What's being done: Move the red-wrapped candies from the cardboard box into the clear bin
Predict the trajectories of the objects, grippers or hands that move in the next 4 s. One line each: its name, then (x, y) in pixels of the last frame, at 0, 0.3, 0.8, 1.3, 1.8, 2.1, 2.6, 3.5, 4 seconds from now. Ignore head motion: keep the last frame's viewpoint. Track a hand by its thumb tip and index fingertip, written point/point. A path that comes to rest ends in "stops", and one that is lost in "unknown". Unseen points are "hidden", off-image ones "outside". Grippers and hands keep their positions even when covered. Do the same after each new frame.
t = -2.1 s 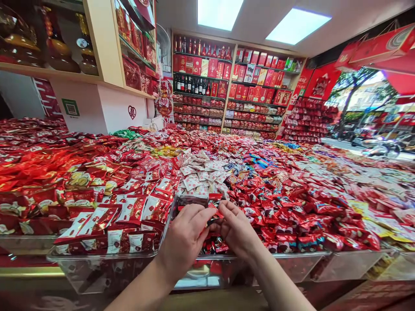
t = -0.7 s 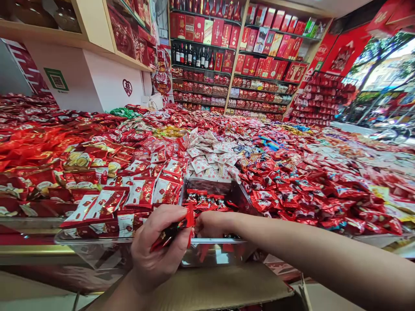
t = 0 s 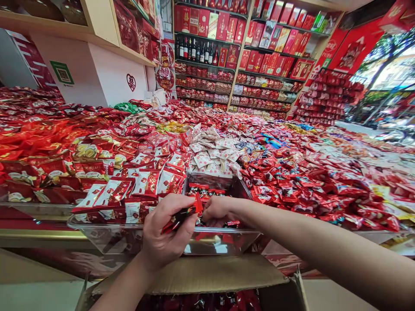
handful of red-wrapped candies: (184, 214) (184, 213) (185, 212) (185, 213) (182, 208) (184, 200) (198, 204) hidden hidden
left hand: (190, 217)/(194, 202) (191, 215)/(195, 202) (192, 215)/(197, 202) (192, 216)/(197, 202) (189, 210)/(192, 193) (183, 200)/(184, 191) (195, 208)/(198, 209) (209, 206)/(202, 208) (204, 201)/(212, 204)
right hand: (204, 223)/(204, 222) (200, 235)/(199, 237) unknown

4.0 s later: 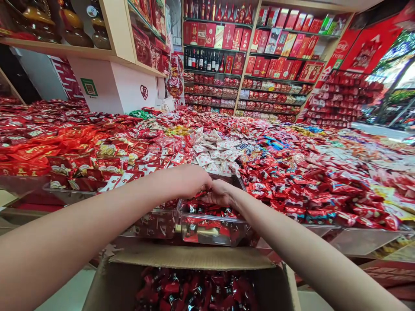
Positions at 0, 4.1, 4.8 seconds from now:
small bunch of red-wrapped candies: hidden (178, 266) (193, 261)
left hand: (200, 191)/(207, 194) (181, 267)/(185, 261) (196, 271)/(190, 250)
right hand: (199, 189)/(197, 186) (179, 287)/(180, 267) (203, 254)/(203, 254)

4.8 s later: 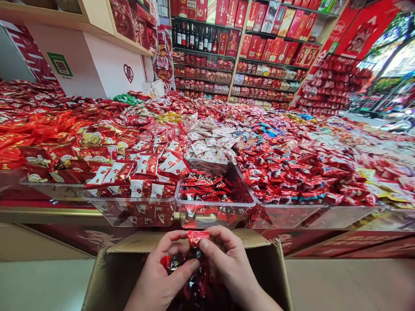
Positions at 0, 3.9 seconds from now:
left hand: (196, 255)/(189, 236) (146, 234)/(149, 225)
right hand: (203, 239)/(202, 239) (225, 169)/(222, 169)

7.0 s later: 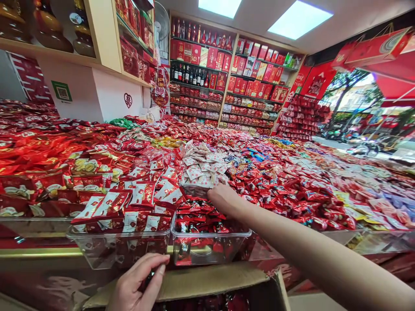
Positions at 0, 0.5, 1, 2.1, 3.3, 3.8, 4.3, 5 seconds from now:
small bunch of red-wrapped candies: (150, 276) (151, 279) (152, 281) (191, 264) hidden hidden hidden hidden
right hand: (215, 198)/(214, 202) (214, 207)/(213, 209) (218, 216)/(215, 216) (206, 258)/(209, 269) (216, 203)/(214, 204) (207, 257)/(210, 246) (207, 236)/(206, 232) (213, 247)/(213, 240)

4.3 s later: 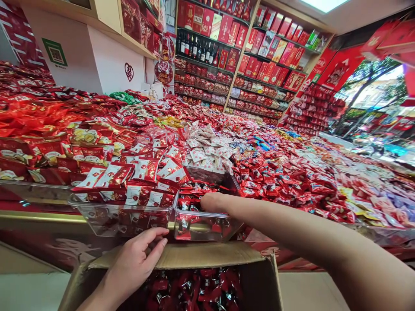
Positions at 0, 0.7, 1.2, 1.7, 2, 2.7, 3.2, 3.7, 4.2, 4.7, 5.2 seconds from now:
right hand: (206, 214)/(205, 211) (211, 224)/(211, 219) (214, 223)/(211, 221) (217, 231)/(217, 229) (215, 209)/(216, 209) (209, 225)/(206, 224) (224, 217)/(223, 217) (221, 237)/(217, 225) (225, 215)/(221, 209) (219, 211)/(218, 212) (209, 209)/(208, 207)

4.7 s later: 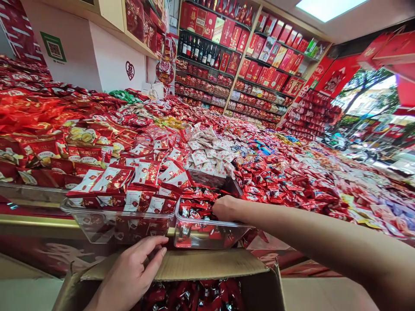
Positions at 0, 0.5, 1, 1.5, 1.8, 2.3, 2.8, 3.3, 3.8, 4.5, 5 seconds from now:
red and black wrapped candies: hidden hidden hidden hidden hidden hidden (137, 250) (138, 255) (138, 254) (156, 245) (155, 250)
left hand: (165, 251)/(168, 241) (165, 251)/(169, 243) (166, 251)/(168, 242) (165, 252)/(168, 243) (166, 251)/(169, 242) (165, 256)/(169, 245) (149, 249)/(151, 233) (149, 257)/(152, 242) (147, 256)/(152, 240) (160, 242)/(159, 232) (161, 251)/(161, 241)
right hand: (221, 217)/(219, 218) (210, 215)/(209, 213) (223, 218)/(221, 217) (234, 240)/(227, 236) (239, 244)/(230, 244) (233, 192)/(228, 196) (219, 208)/(216, 213) (222, 246)/(220, 235) (227, 218)/(226, 209) (226, 217)/(228, 222) (224, 238)/(219, 232)

